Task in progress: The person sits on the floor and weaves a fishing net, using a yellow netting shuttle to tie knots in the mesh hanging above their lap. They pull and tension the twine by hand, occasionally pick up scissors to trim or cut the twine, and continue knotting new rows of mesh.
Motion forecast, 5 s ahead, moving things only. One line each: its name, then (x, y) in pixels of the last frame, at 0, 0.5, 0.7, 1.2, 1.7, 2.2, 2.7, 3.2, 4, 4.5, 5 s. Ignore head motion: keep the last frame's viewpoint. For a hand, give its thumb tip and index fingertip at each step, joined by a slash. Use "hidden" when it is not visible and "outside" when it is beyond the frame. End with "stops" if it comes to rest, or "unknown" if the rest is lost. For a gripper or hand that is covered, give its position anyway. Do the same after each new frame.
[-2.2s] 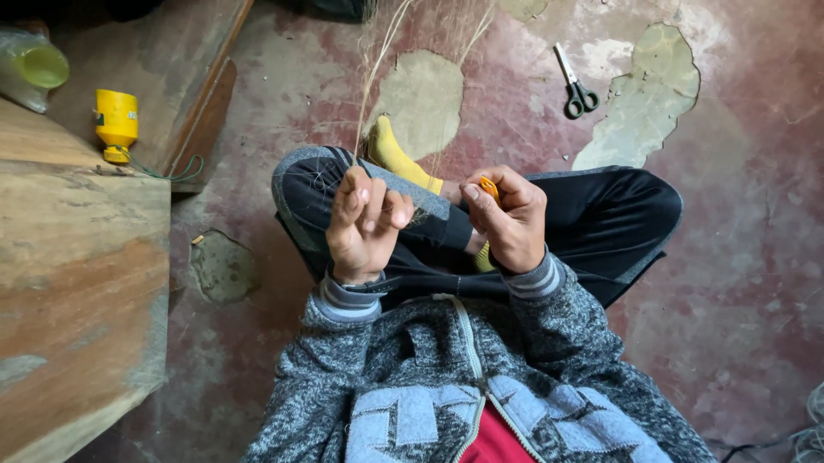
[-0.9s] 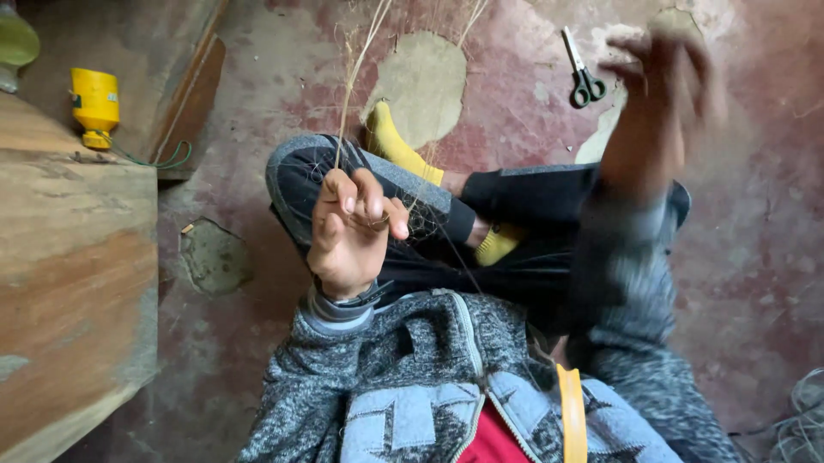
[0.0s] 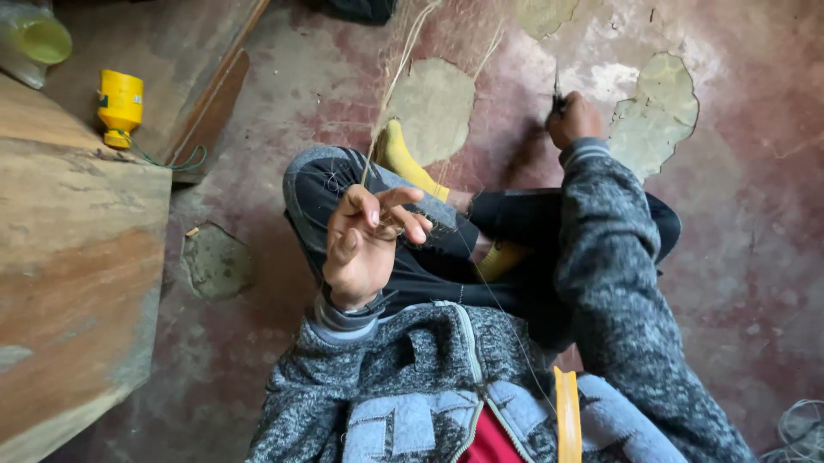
black-handled scissors: (558, 100) (511, 223) (485, 230) (477, 224) (476, 224) (509, 233) (496, 260) (461, 277) (460, 267) (459, 268) (524, 270)
fine mesh fishing net: (417, 93) (423, 101) (425, 106) (425, 110) (425, 110) (417, 112) (414, 113) (424, 113) (437, 119) (440, 122) (420, 117)
left hand: (355, 233)/(371, 224) (356, 247)/(375, 234) (359, 257)/(375, 241) (360, 263)/(377, 246) (361, 264)/(378, 246) (353, 262)/(370, 236) (360, 279)/(371, 246) (382, 294)/(383, 256) (402, 304)/(398, 266) (402, 311)/(397, 271) (358, 275)/(374, 249)
right hand: (557, 117)/(566, 110) (515, 234)/(526, 199) (501, 239)/(507, 212) (498, 240)/(497, 208) (499, 239)/(496, 211) (528, 249)/(531, 217) (511, 278)/(509, 246) (476, 334)/(455, 313) (466, 322)/(450, 295) (464, 321)/(453, 303) (520, 288)/(504, 272)

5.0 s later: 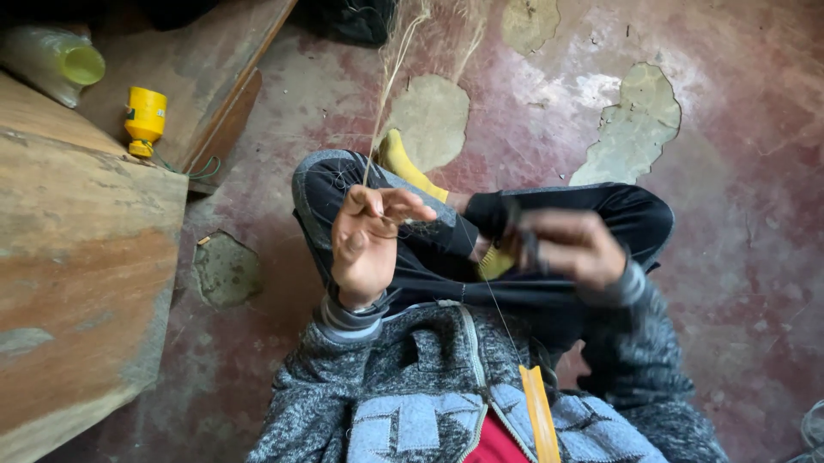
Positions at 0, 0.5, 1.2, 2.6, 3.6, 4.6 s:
yellow netting shuttle: (539, 418) (539, 418) (533, 406) (453, 180) (420, 201) (377, 329)
black-handled scissors: (518, 237) (526, 147) stops
fine mesh fishing net: (415, 90) (421, 92) (426, 88) (422, 101) (430, 97) (412, 92)
left hand: (362, 235)/(377, 217) (352, 233)/(372, 219) (370, 214)/(381, 210) (378, 231)/(383, 226) (396, 219)/(384, 217) (376, 200)/(379, 184)
right hand: (515, 254)/(500, 243) (524, 159)/(532, 162) (553, 375)/(510, 371) (469, 180)/(459, 178) (427, 206)/(424, 193) (407, 340)/(380, 325)

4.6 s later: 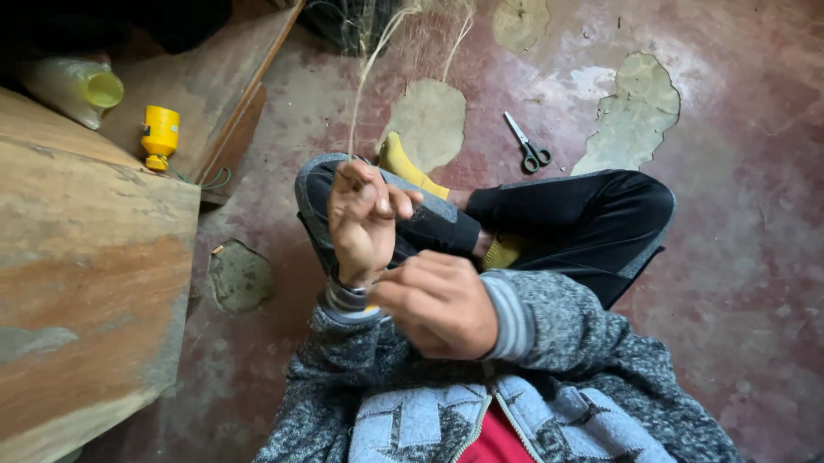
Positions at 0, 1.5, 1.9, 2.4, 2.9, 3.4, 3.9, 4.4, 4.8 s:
yellow netting shuttle: (373, 307) (430, 178) (429, 188) (447, 200) (355, 311) (415, 141) (388, 161) (433, 222) (473, 214)
fine mesh fishing net: (397, 80) (385, 74) (398, 77) (391, 83) (398, 81) (370, 77) (381, 77) (380, 80) (390, 84)
left hand: (369, 186)/(371, 171) (343, 177)/(356, 197) (356, 189)/(371, 208) (361, 197)/(379, 204) (400, 199)/(391, 190) (359, 177)/(356, 175) (367, 183)/(365, 179) (347, 190)/(356, 194) (364, 207)/(362, 212)
right hand: (397, 309)/(372, 297) (432, 178)/(429, 184) (434, 191)/(429, 197) (448, 202)/(441, 201) (365, 308)/(332, 307) (431, 136)/(416, 122) (406, 152)/(395, 150) (432, 222)/(416, 216) (488, 200)/(477, 190)

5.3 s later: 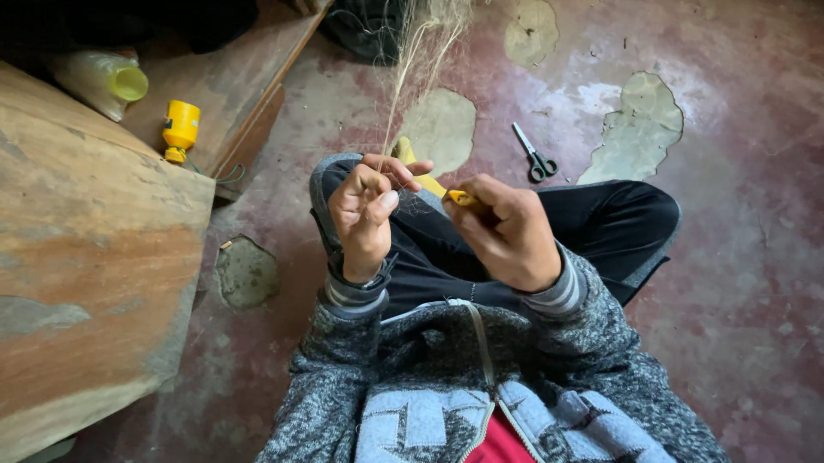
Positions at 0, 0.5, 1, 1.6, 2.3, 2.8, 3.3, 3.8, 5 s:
yellow netting shuttle: (461, 198) (475, 190) (477, 164) (476, 130) (496, 125) (476, 116) (452, 132) (445, 119) hidden
left hand: (392, 192)/(386, 204) (392, 196)/(387, 211) (375, 186)/(376, 201) (376, 175)/(371, 193) (382, 171)/(379, 190) (403, 170)/(398, 195) (355, 172)/(403, 146) (395, 153)/(398, 154) (405, 158)/(411, 156)
right hand: (450, 210)/(449, 205) (458, 199)/(446, 196) (453, 173)/(443, 171) (448, 147)/(441, 145) (468, 142)/(461, 138) (449, 136)/(442, 131) (429, 144)/(441, 178) (460, 127)/(441, 126) (439, 171)/(420, 174)

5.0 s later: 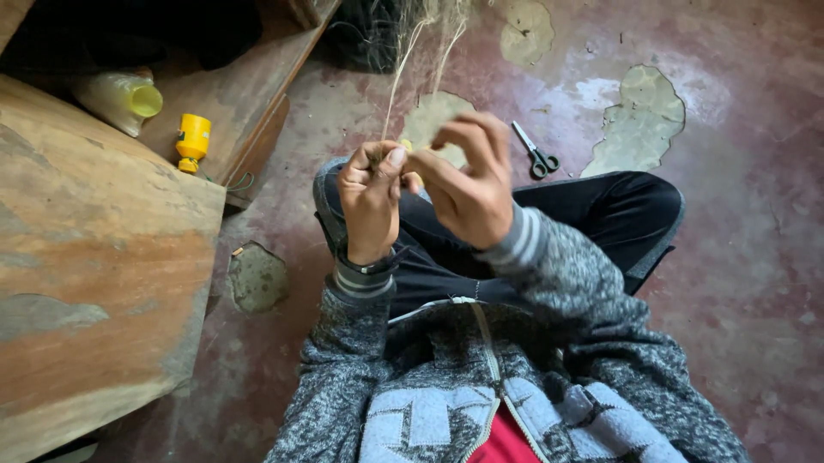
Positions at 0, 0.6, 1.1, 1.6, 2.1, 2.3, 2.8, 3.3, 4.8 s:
yellow netting shuttle: hidden (479, 135) (443, 158) (443, 143) (427, 165) (433, 173) (437, 183) (433, 198) (501, 145)
fine mesh fishing net: (416, 75) (415, 74) (403, 76) (398, 76) (394, 80) (393, 82) (397, 80) (436, 64) (410, 46)
left hand: (399, 150)/(405, 149) (392, 157)/(401, 159) (380, 163)/(389, 165) (373, 168)/(382, 170) (371, 173)/(380, 173) (367, 176)/(377, 175) (395, 155)/(390, 139) (430, 145)/(431, 150) (347, 147)/(370, 156)
right hand: (429, 158)/(411, 161) (446, 143)/(442, 129) (433, 164)/(427, 160) (432, 148)/(424, 143) (427, 166)/(412, 165) (423, 179)/(413, 164) (438, 186)/(421, 185) (432, 204)/(418, 201) (494, 139)/(479, 147)

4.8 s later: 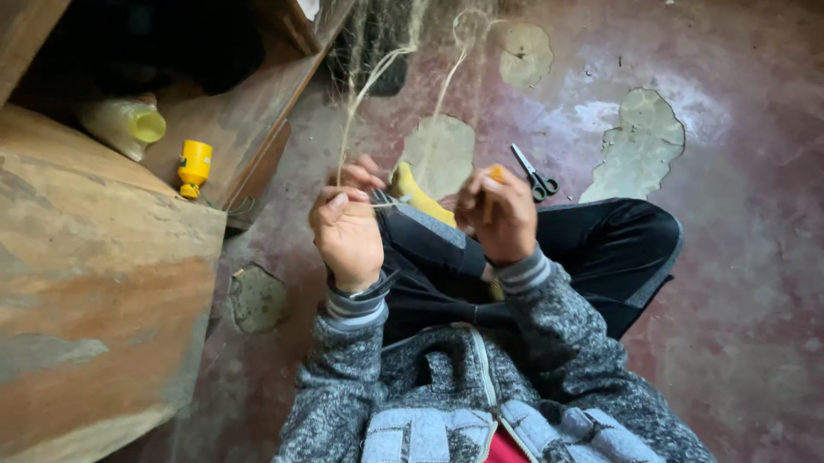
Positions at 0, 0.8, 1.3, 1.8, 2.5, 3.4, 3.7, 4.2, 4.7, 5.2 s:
yellow netting shuttle: (493, 188) (503, 203) (517, 195) (515, 202) (550, 196) (479, 183) (472, 186) (512, 313) (532, 350) (521, 341)
fine mesh fishing net: (402, 96) (462, 84) (466, 79) (469, 86) (446, 86) (434, 87) (433, 89) (424, 83) (416, 89) (409, 85)
left hand: (339, 195)/(362, 204) (407, 183)/(425, 164) (405, 154)/(409, 166) (416, 164)/(420, 164) (402, 182)/(407, 188) (392, 185)/(400, 190) (384, 191)/(393, 198) (385, 193)/(385, 197) (379, 200)/(378, 199) (386, 207)/(374, 187)
right hand: (486, 182)/(472, 189) (507, 186)/(493, 195) (527, 176)/(512, 181) (524, 186)/(508, 189) (560, 176)/(542, 174) (461, 177)/(451, 143) (452, 183)/(444, 180) (495, 279)/(474, 271) (512, 320)/(490, 339) (526, 198)/(534, 196)

